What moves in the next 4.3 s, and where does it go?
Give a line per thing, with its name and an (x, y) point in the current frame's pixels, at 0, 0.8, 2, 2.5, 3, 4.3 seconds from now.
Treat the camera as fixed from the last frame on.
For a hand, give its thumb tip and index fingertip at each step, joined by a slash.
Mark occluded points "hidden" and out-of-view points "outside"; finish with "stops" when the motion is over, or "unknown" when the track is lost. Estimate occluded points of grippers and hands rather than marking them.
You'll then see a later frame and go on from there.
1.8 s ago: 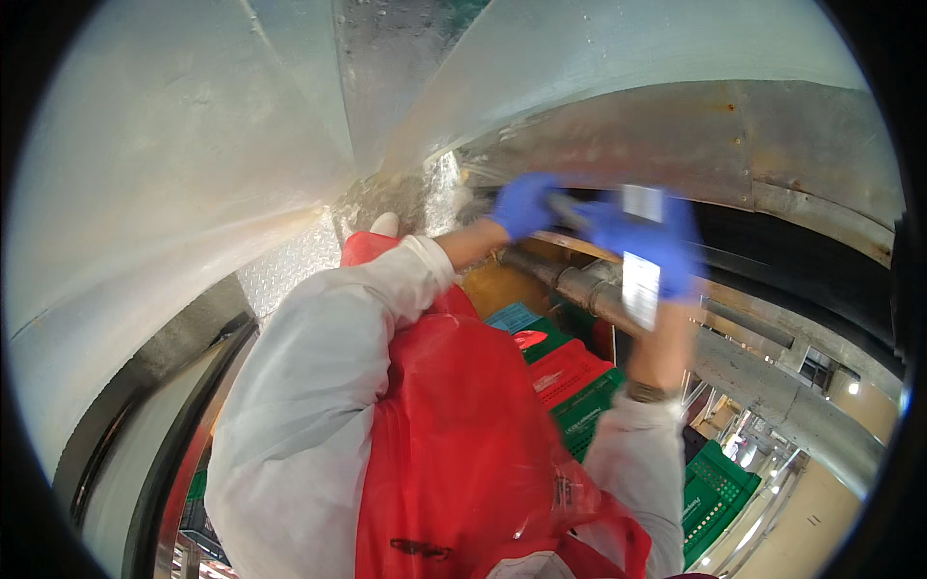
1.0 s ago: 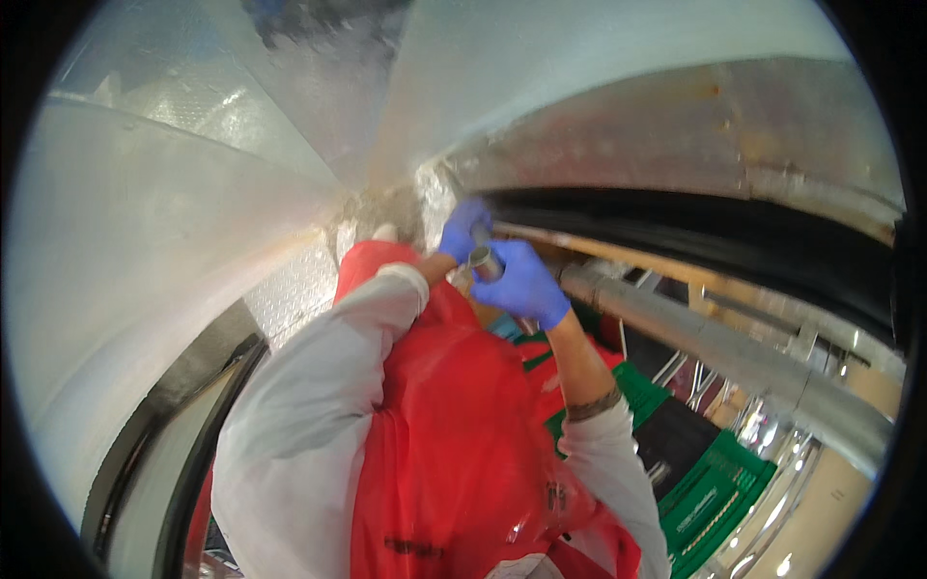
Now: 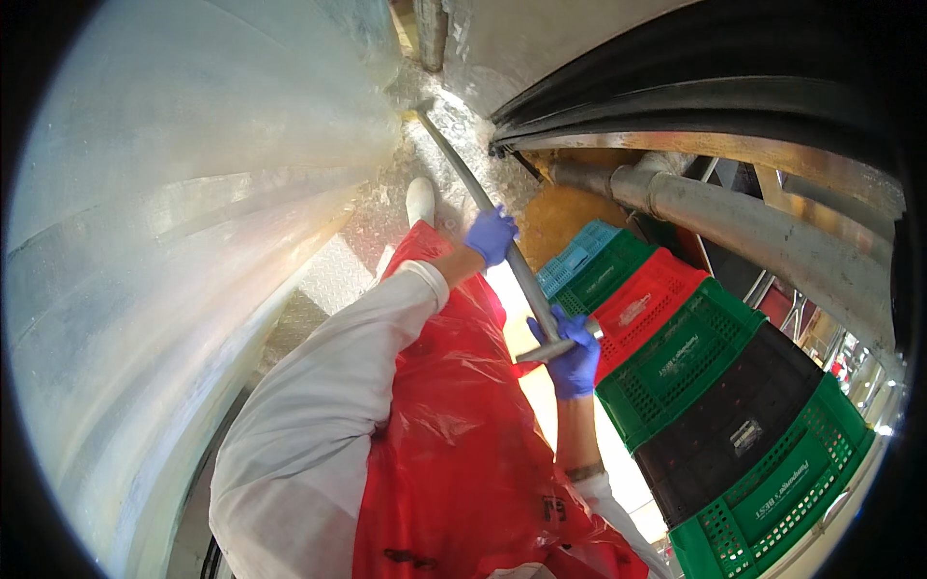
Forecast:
long metal T-handled scraper: (505, 243) (486, 237) (463, 297) (482, 318) (528, 359) (534, 326)
left hand: (503, 247)/(513, 236) (471, 220)/(474, 214) (456, 278)/(456, 273) (474, 293)/(473, 293) (529, 354)/(532, 351) (535, 313)/(541, 306)
right hand: (571, 328)/(575, 325) (564, 329)/(555, 300) (520, 391)/(521, 373) (534, 391)/(532, 379) (575, 445)/(579, 432) (576, 414)/(580, 388)

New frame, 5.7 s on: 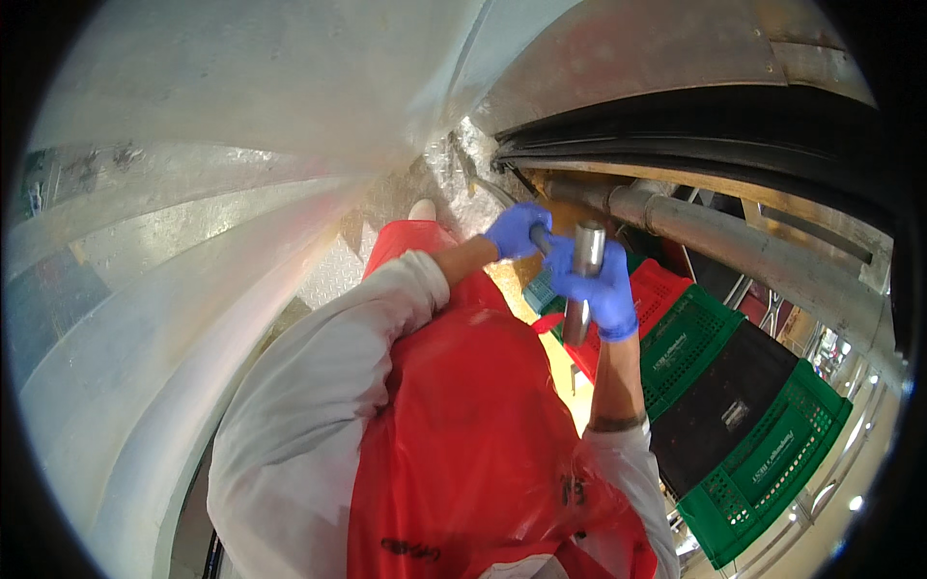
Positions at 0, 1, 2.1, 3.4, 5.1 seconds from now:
long metal T-handled scraper: (539, 236) (542, 236) (539, 289) (514, 291) (439, 217)
metal freezer door with black gasket: (710, 171) (710, 171) (710, 171) (710, 171) (730, 199)
left hand: (548, 240)/(546, 230) (542, 242)/(546, 232) (523, 289)/(529, 284) (529, 291)/(537, 285) (459, 236)/(462, 223)
right hand: (559, 280)/(561, 263) (600, 315)/(605, 295) (602, 392)/(602, 387) (748, 288)/(760, 274) (800, 226)/(804, 226)

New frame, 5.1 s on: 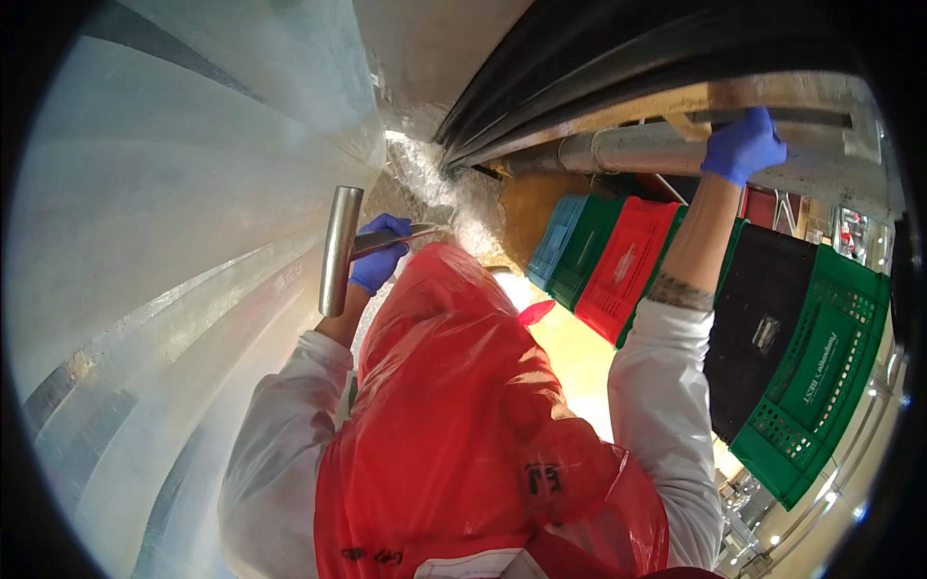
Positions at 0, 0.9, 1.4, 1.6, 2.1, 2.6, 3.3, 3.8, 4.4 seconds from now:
long metal T-handled scraper: (380, 239) (432, 270) (529, 268) (542, 270) (549, 220) (547, 220) (514, 169) (606, 158) (559, 141)
metal freezer door with black gasket: (659, 98) (565, 48) (550, 92) stops
left hand: (406, 249)/(402, 236) (446, 266)/(442, 257) (517, 259)/(518, 254) (521, 259)/(522, 257) (526, 220)/(529, 216) (534, 232)/(537, 225) (531, 170)/(531, 164) (624, 174)/(632, 147) (565, 154)/(569, 139)
right hand: (749, 92)/(754, 91) outside (631, 277)/(589, 263) (603, 345)/(599, 316) (635, 300)/(628, 287) (609, 285)/(607, 261) (558, 191)/(564, 174) (757, 185)/(764, 161) (686, 134)/(709, 112)

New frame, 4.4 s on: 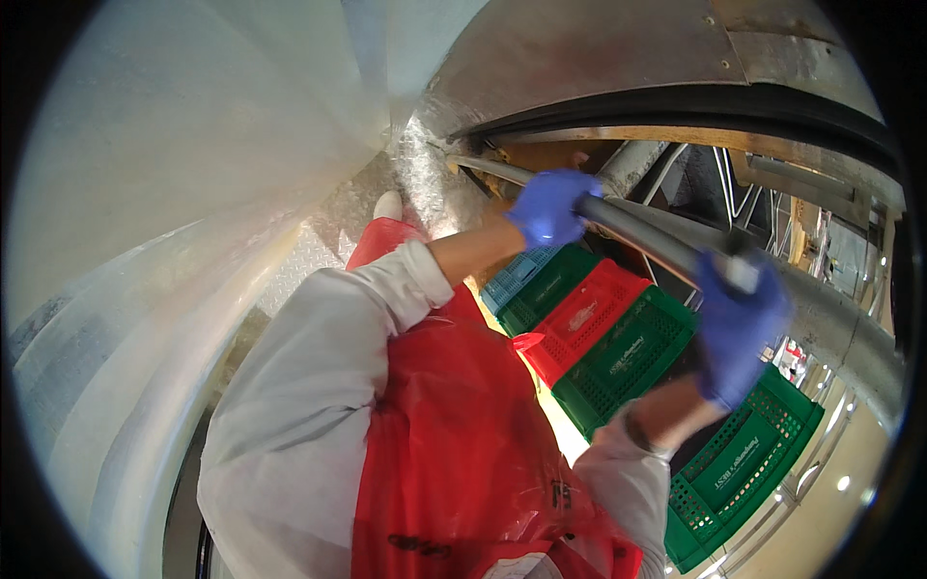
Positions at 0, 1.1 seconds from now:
long metal T-handled scraper: (587, 207) (511, 212)
left hand: (580, 214)/(590, 203) (507, 209)/(513, 203)
right hand: (701, 253)/(726, 242) (569, 234)/(581, 228)

